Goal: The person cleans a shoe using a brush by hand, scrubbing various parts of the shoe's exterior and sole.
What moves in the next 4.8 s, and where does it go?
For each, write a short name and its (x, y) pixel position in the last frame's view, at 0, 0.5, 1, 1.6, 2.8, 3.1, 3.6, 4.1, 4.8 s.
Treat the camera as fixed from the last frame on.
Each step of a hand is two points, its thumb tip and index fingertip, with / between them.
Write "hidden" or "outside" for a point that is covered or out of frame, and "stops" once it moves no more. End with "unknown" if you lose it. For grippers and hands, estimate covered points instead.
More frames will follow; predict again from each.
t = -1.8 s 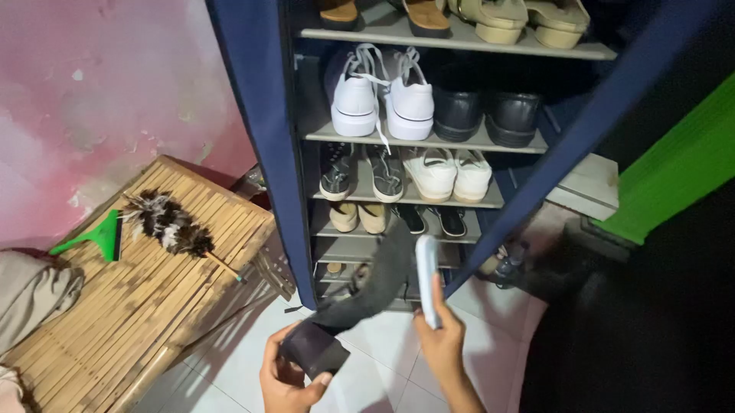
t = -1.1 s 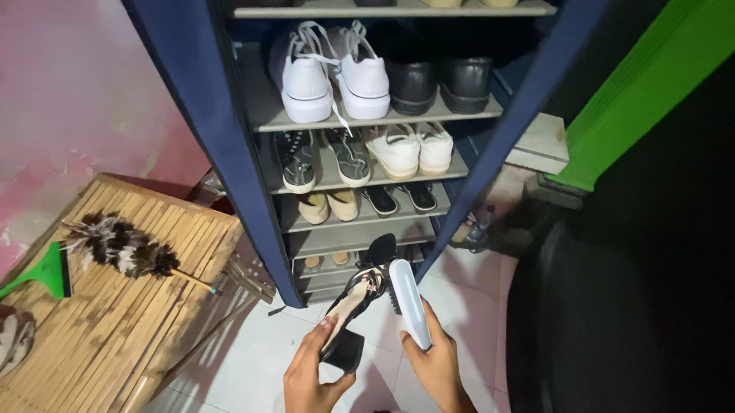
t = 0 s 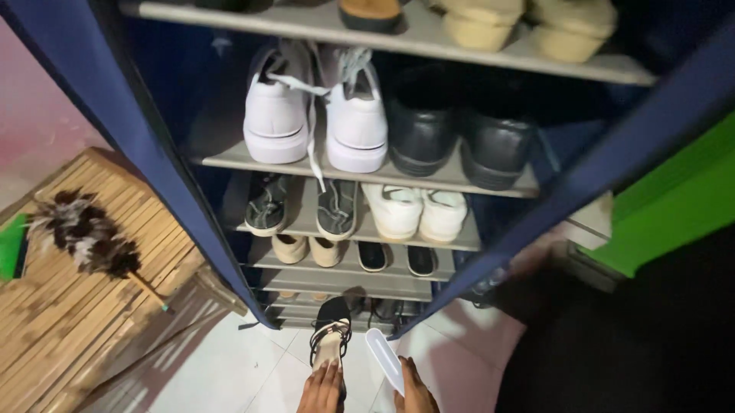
black strappy block-heel sandal: (331, 342) (321, 312) (315, 279) (309, 238) stops
black strappy block-heel sandal: hidden hidden hidden hidden (342, 253) (342, 253) (342, 253) (328, 316) (368, 317)
white shoe brush with black bristles: (386, 360) (394, 349) (406, 339) (408, 353) (398, 305) (393, 318) (404, 329) (399, 336) (422, 283)
left hand: (336, 385)/(338, 365) (328, 361)/(332, 333) (316, 307)/(327, 277) (351, 377)/(351, 333) (336, 355)/(319, 317) (347, 375)/(328, 333) (359, 375)/(333, 338) (347, 341)/(329, 318) (353, 351)/(347, 325)
right hand: (395, 387)/(398, 348) (404, 383)/(407, 345) (413, 372)/(422, 333) (416, 379)/(429, 342) (405, 333)/(415, 300) (399, 345)/(408, 312) (409, 354)/(417, 319) (405, 362)/(411, 323) (418, 314)/(432, 289)

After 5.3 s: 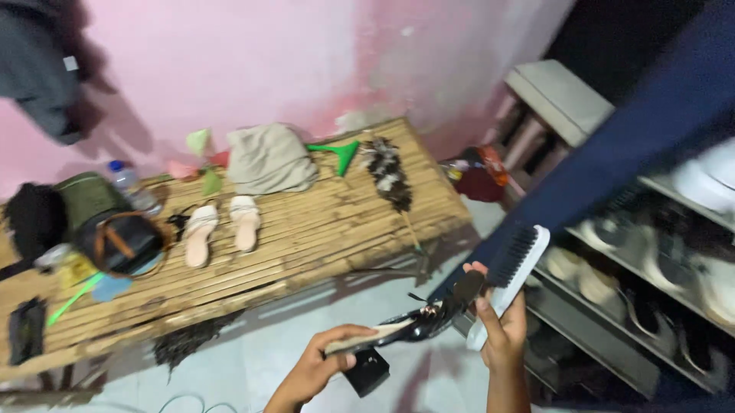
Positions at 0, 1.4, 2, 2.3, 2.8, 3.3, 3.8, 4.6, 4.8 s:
black strappy block-heel sandal: (404, 328) (369, 315) (307, 339) (308, 321) (356, 325) (391, 317) (399, 321) (364, 324) (357, 323)
white shoe brush with black bristles: (510, 281) (405, 317) (421, 284) (406, 300) (396, 319) (398, 324) (438, 286) (414, 294) (412, 297)
left hand: (353, 363)/(371, 336) (364, 370)/(333, 316) (356, 374)/(322, 330) (352, 368)/(317, 322) (366, 370)/(332, 321) (358, 371)/(327, 329) (350, 382)/(326, 329) (332, 367)/(316, 325) (329, 368)/(312, 326)
right hand: (481, 299)/(497, 267) (421, 339)/(423, 305) (423, 320)/(438, 282) (417, 348)/(421, 296) (420, 374)/(415, 332) (428, 368)/(432, 340) (442, 334)/(452, 298) (420, 339)/(429, 300) (427, 338)/(430, 302)

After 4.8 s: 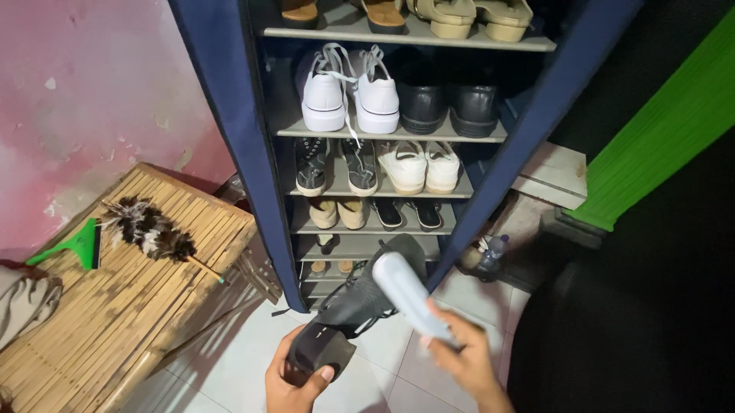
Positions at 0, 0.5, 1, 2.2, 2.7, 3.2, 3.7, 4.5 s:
black strappy block-heel sandal: (356, 307) (364, 309) (364, 309) (348, 306) (348, 307) (342, 300) stops
white shoe brush with black bristles: (411, 298) (441, 278) (437, 276) (417, 291) (417, 286) (412, 296) (396, 303) (390, 292)
right hand: (426, 339)/(429, 303) (441, 320)/(455, 284) (434, 314)/(448, 278) (420, 337)/(430, 298) (415, 325)/(430, 290) (411, 334)/(424, 294) (395, 342)/(408, 301) (389, 334)/(402, 298)

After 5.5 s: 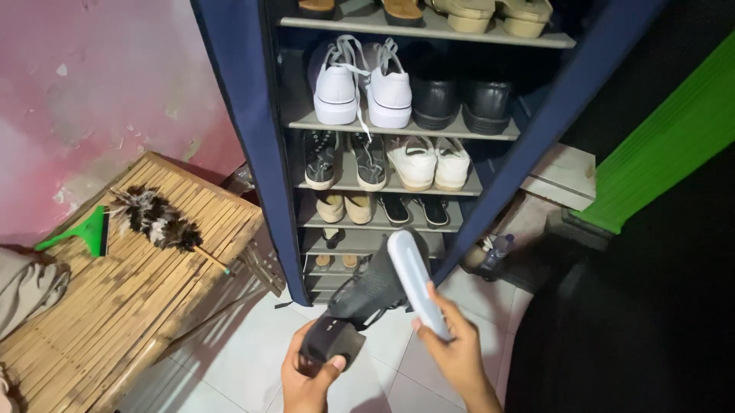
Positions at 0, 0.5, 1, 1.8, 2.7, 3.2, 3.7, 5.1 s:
black strappy block-heel sandal: (361, 298) (348, 286) (348, 287) (362, 298) (357, 297) (357, 298) (352, 298) (332, 285)
white shoe brush with black bristles: (417, 285) (405, 286) (408, 297) (426, 276) (413, 296) (405, 290) (398, 291) (399, 308)
left hand: (343, 362)/(324, 322) (327, 348)/(311, 316) (326, 348)/(310, 317) (344, 360)/(326, 324) (345, 357)/(326, 321) (343, 356)/(325, 322) (344, 356)/(321, 321) (317, 351)/(294, 317)
right hand: (417, 326)/(429, 288) (407, 336)/(419, 294) (412, 344)/(418, 295) (422, 316)/(438, 276) (417, 336)/(424, 293) (410, 328)/(416, 286) (404, 329)/(409, 287) (402, 350)/(410, 301)

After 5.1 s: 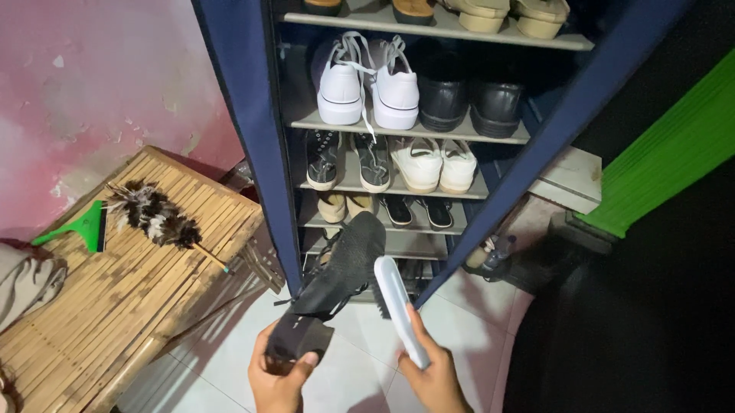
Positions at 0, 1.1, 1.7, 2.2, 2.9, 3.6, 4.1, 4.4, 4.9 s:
black strappy block-heel sandal: (331, 287) (344, 297) (355, 307) (349, 298) (352, 291) (398, 300) (384, 289) (367, 281) (364, 279)
white shoe brush with black bristles: (400, 311) (413, 304) (432, 277) (411, 277) (395, 298) (389, 327) (375, 316) (379, 331) (380, 331)
left hand: (316, 355)/(292, 320) (322, 365)/(300, 327) (334, 376)/(312, 330) (335, 372)/(309, 326) (351, 353)/(323, 314) (353, 368)/(337, 312) (345, 359)/(328, 309) (331, 351)/(318, 308) (328, 351)/(314, 309)
right hand: (401, 354)/(410, 305) (415, 349)/(426, 300) (426, 321)/(444, 273) (410, 320)/(428, 275) (390, 344)/(403, 296) (406, 373)/(398, 324) (390, 364)/(383, 315) (395, 376)/(381, 328) (399, 374)/(383, 328)

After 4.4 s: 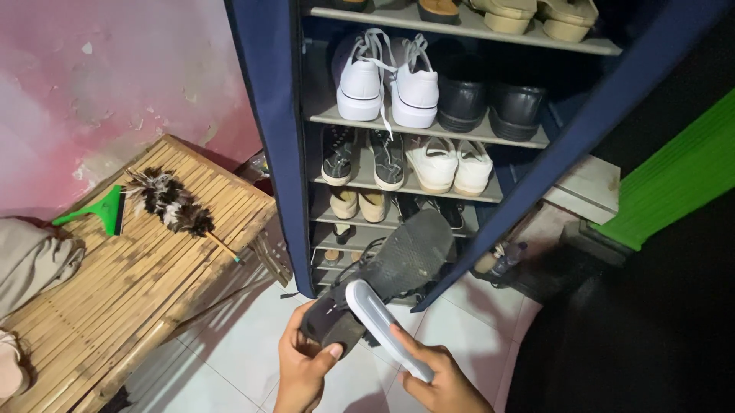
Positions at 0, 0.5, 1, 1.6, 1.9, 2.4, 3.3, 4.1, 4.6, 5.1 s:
black strappy block-heel sandal: (378, 279) (375, 277) (378, 277) (327, 272) (335, 277) (365, 290) (378, 288) (365, 289) (377, 289) (380, 297)
white shoe brush with black bristles: (387, 329) (388, 329) (387, 328) (409, 330) (391, 339) (416, 317) (387, 326) (423, 293) (456, 265) (461, 272)
left hand: (339, 346)/(328, 303) (337, 345)/(324, 303) (337, 346)/(326, 303) (326, 344)/(287, 301) (341, 355)/(301, 304) (344, 364)/(318, 310) (345, 352)/(329, 310) (347, 351)/(326, 311) (346, 358)/(330, 312) (350, 366)/(331, 313)
right hand: (401, 375)/(389, 326) (405, 373)/(391, 327) (403, 370)/(392, 324) (427, 379)/(416, 326) (415, 380)/(398, 336) (422, 357)/(426, 317) (406, 363)/(395, 320) (424, 337)/(432, 295) (449, 314)/(463, 272) (449, 316)/(468, 275)

